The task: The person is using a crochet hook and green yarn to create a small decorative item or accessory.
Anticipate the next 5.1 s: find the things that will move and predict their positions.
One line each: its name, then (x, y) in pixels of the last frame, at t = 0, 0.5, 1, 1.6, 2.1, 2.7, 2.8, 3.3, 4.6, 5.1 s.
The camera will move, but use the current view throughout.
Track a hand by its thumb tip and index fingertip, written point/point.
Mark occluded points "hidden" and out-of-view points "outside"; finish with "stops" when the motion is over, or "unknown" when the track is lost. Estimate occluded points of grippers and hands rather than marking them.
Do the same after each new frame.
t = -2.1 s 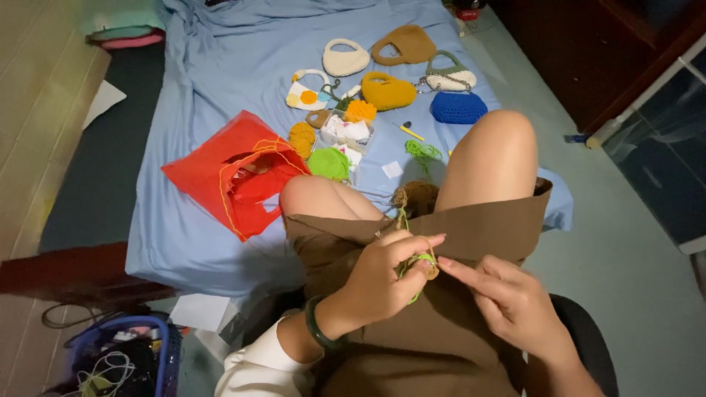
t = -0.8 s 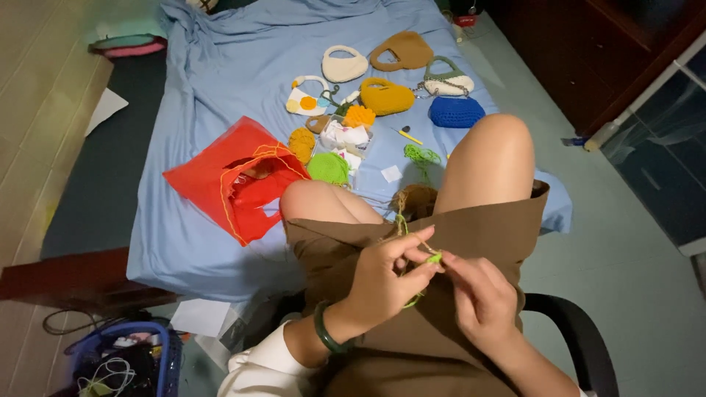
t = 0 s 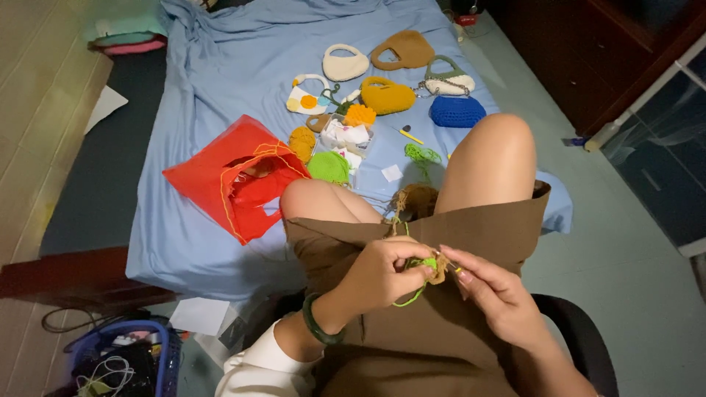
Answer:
yellow-handled crochet hook: (457, 269) (456, 279) (451, 267) (460, 262) (456, 268) (459, 269) (459, 271) (473, 269) (460, 277) (471, 278)
small tan and green crochet piece: (434, 269) (426, 269) (427, 263) (427, 255) (422, 257) (435, 262) (442, 267) (452, 267) (433, 278) (424, 276)
left hand: (429, 269)/(438, 265) (434, 279)/(445, 251) (430, 259)/(448, 234) (425, 256)/(431, 226) (421, 254)/(432, 237) (430, 263)/(441, 241) (436, 270)/(446, 253) (437, 272)/(439, 268) (427, 272)/(445, 236) (421, 272)/(442, 241)
right hand: (463, 277)/(445, 251) (465, 284)/(441, 265) (457, 270)/(442, 256) (460, 271)/(462, 253) (458, 274)/(454, 265) (466, 273)/(454, 252) (467, 273)/(454, 248) (480, 279)/(467, 254) (465, 281)/(448, 266) (481, 285)/(444, 271)

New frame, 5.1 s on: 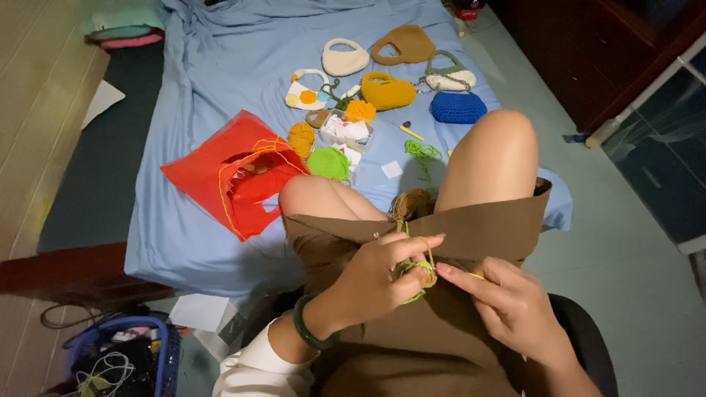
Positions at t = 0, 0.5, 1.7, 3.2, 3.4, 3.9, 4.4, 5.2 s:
yellow-handled crochet hook: (472, 276) hidden (457, 268) (462, 265) (462, 268) (455, 270) (453, 273) (447, 270)
small tan and green crochet piece: (425, 273) hidden (431, 260) (425, 258) (422, 257) (435, 266) (429, 266) (425, 271)
left hand: (421, 269)/(442, 238) (434, 258)/(446, 236) (437, 270)/(444, 247) (426, 257)/(432, 222) (420, 256)/(429, 254) (430, 268)/(443, 242) (424, 271)/(445, 241) (430, 272)/(436, 260)
right hand: (482, 282)/(445, 268) (466, 274)/(448, 254) (463, 274)/(448, 250) (458, 274)/(472, 248) (457, 274)/(472, 246) (461, 276)/(452, 245) (459, 278)/(440, 255) (453, 275)/(435, 250)

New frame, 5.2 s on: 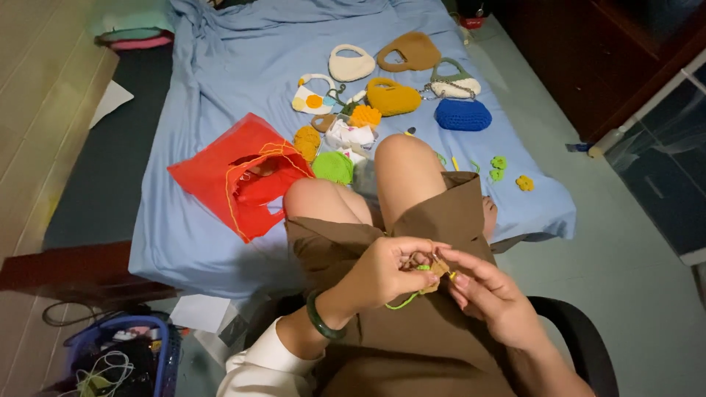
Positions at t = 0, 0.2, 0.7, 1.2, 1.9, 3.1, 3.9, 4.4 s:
yellow-handled crochet hook: (452, 275) (451, 271) (454, 264) hidden hidden (452, 264) (453, 292) hidden
small tan and green crochet piece: (431, 275) (425, 266) (440, 268) (423, 275) (432, 248) (424, 260) (423, 293) (426, 260)
left hand: (436, 276)/(442, 265) (429, 269)/(445, 239) (432, 265)/(444, 241) (415, 266)/(438, 251) (429, 253)/(434, 224) (422, 262)/(437, 241) (439, 309)/(441, 258) (422, 259)/(443, 235)
right hand: (458, 280)/(441, 255) (457, 276)/(439, 258) (461, 274)/(447, 251) (475, 281)/(440, 268) (457, 268)/(441, 244) (460, 273)/(441, 250) (462, 295)/(439, 274) (450, 269)/(432, 254)

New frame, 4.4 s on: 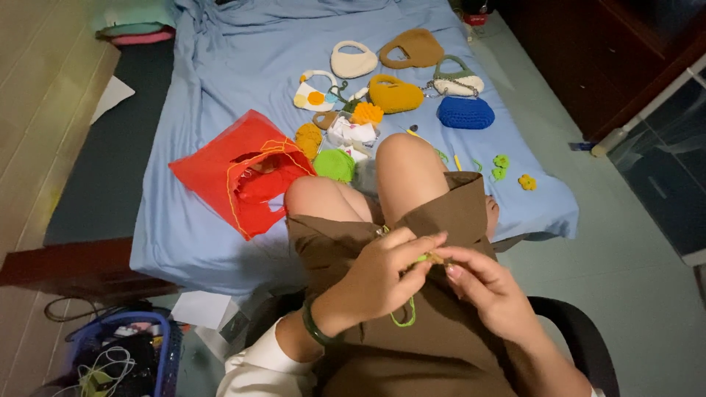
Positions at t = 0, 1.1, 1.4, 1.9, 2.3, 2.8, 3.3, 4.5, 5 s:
yellow-handled crochet hook: hidden (463, 267) (454, 272) (454, 271) (451, 265) (447, 258) (450, 261) (449, 269) (446, 273)
small tan and green crochet piece: (428, 259) (421, 257) (429, 261) (437, 271) (433, 259) (433, 259) (429, 256) (408, 251) (411, 256)
left hand: (425, 258)/(446, 234) (420, 253)/(430, 222) (421, 262)/(438, 228) (437, 266)/(437, 266) (432, 260)/(444, 230) (430, 255)/(430, 216) (425, 255)/(427, 216) (404, 254)/(424, 219) (419, 259)/(438, 230)
right hand: (453, 268)/(434, 253) (457, 273)/(468, 245) (461, 272)/(453, 244) (464, 278)/(446, 252) (454, 269)/(437, 255) (450, 266)/(450, 250) (450, 269)/(453, 249) (447, 275)/(442, 264) (455, 279)/(438, 256)

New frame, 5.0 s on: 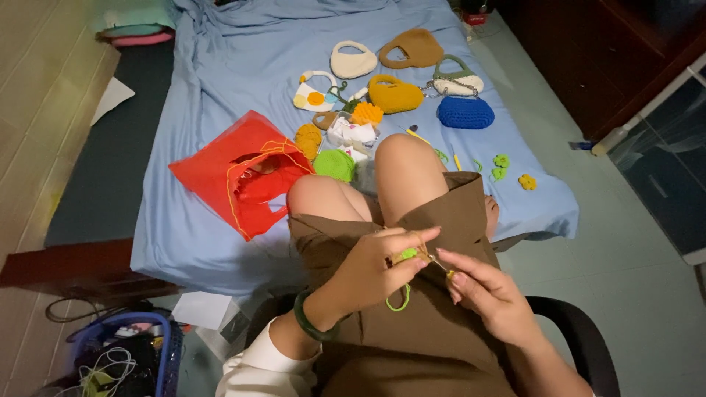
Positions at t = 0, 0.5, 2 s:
yellow-handled crochet hook: (448, 272) (452, 257) (457, 253)
small tan and green crochet piece: (413, 256) (423, 250) (435, 273)
left hand: (420, 259)/(439, 230) (432, 253)/(433, 212) (445, 279)/(437, 285)
right hand: (456, 279)/(439, 255) (457, 268)/(456, 247) (455, 261)/(458, 274)

